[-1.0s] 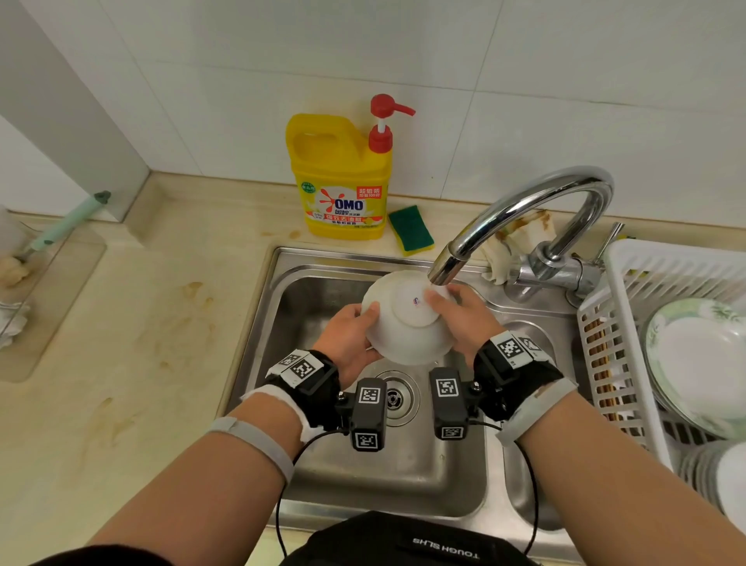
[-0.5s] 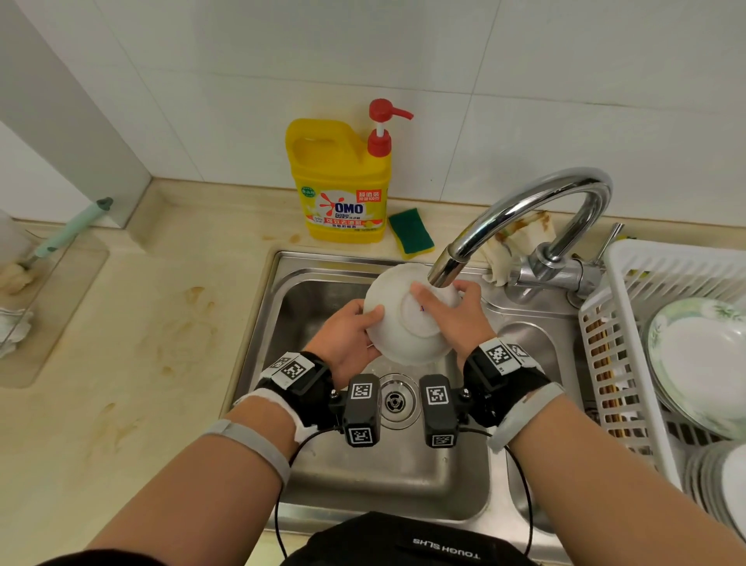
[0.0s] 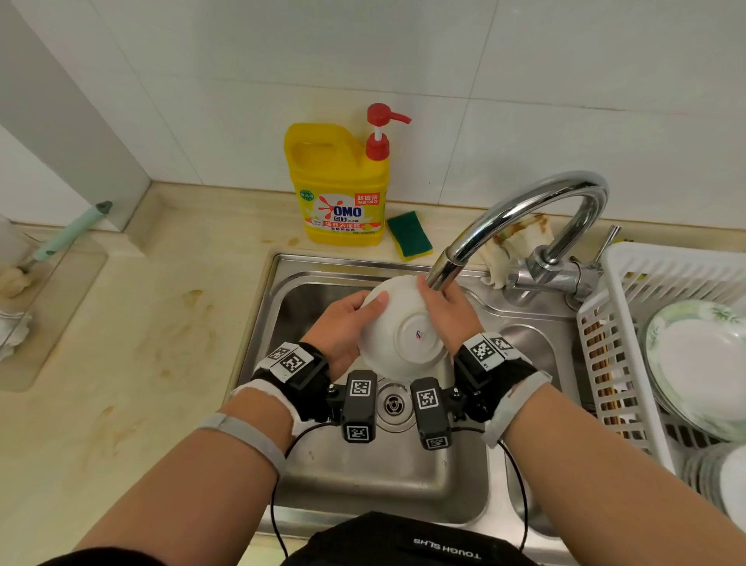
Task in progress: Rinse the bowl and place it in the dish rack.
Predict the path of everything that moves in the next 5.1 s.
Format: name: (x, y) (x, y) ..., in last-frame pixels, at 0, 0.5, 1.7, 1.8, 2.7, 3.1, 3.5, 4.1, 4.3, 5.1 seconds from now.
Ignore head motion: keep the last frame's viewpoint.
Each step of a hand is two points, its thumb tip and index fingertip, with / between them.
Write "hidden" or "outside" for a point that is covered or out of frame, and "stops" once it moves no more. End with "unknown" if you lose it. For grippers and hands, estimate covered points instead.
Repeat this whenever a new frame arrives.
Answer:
white bowl with pink flowers: (404, 324) (395, 327) (390, 318) (390, 318) (438, 314) (440, 301) (432, 306) (400, 316) (403, 314) (397, 312)
left hand: (384, 295)/(392, 300) (379, 303)/(393, 306) (385, 306)/(392, 300) (383, 307)/(389, 299) (405, 292)/(408, 303) (403, 288)/(413, 284) (389, 277)/(415, 313) (375, 337)/(389, 311) (374, 336)/(388, 291) (360, 318)/(368, 314)
right hand: (420, 276)/(425, 284) (409, 269)/(405, 303) (416, 268)/(409, 300) (415, 274)/(405, 307) (483, 297)/(469, 295) (488, 302)/(459, 303) (478, 285)/(448, 295) (420, 325)/(434, 307) (416, 345)/(417, 346) (403, 301)/(417, 319)

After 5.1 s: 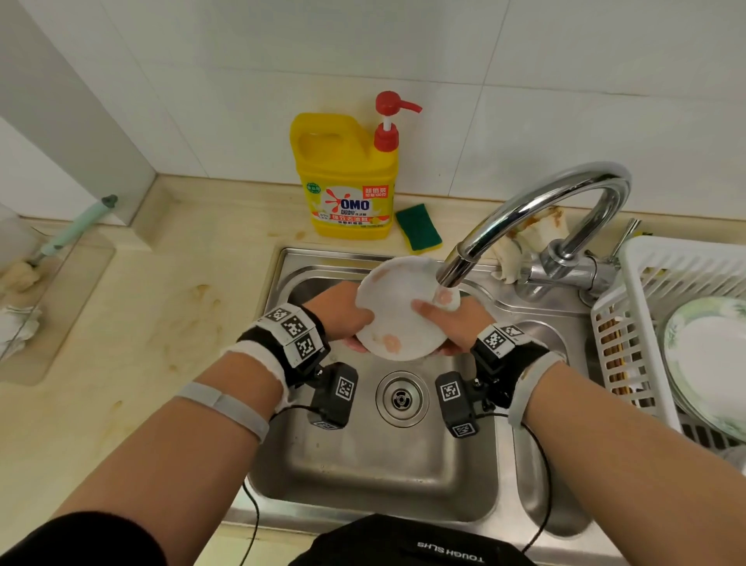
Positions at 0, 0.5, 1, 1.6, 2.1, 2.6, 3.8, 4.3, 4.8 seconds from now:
white bowl with pink flowers: (406, 308) (405, 298) (411, 306) (409, 312) (383, 293) (397, 278) (697, 369) (725, 441) (708, 448)
left hand: (368, 314)/(376, 310) (391, 333)/(395, 316) (397, 333)/(394, 321) (378, 326)/(386, 299) (331, 315)/(352, 281) (334, 340)/(353, 282) outside/(732, 414) (689, 461)/(669, 385) (691, 461)/(671, 388)
right hand: (412, 297)/(426, 315) (414, 312)/(419, 332) (450, 293)/(441, 292) (450, 337)/(439, 332) (421, 315)/(411, 305) (446, 325)/(434, 301) outside outside outside

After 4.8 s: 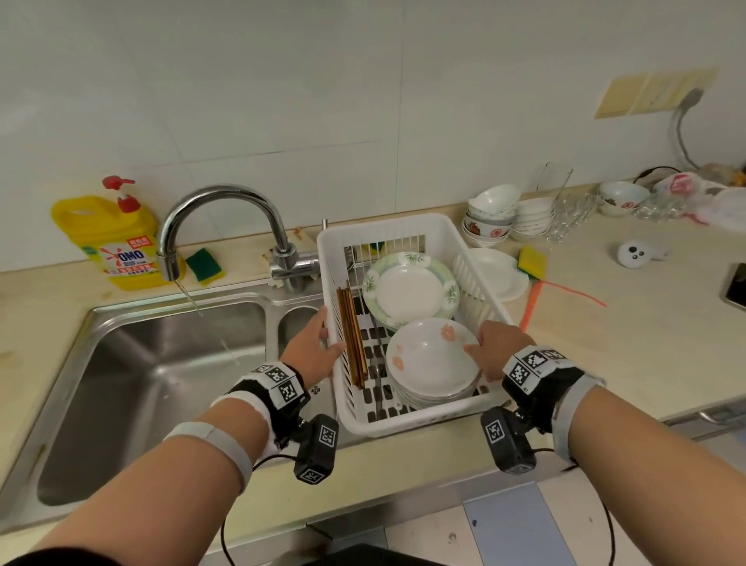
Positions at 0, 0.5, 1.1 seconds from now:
white bowl with pink flowers: (432, 355) (457, 376) (457, 376)
chrome faucet lever: (325, 224) (325, 224) (319, 243)
left hand: (345, 342)/(330, 303) (274, 277)/(285, 277) (253, 262)/(262, 262)
right hand: (464, 344)/(481, 347) (360, 264)/(364, 269) (310, 242)/(318, 229)

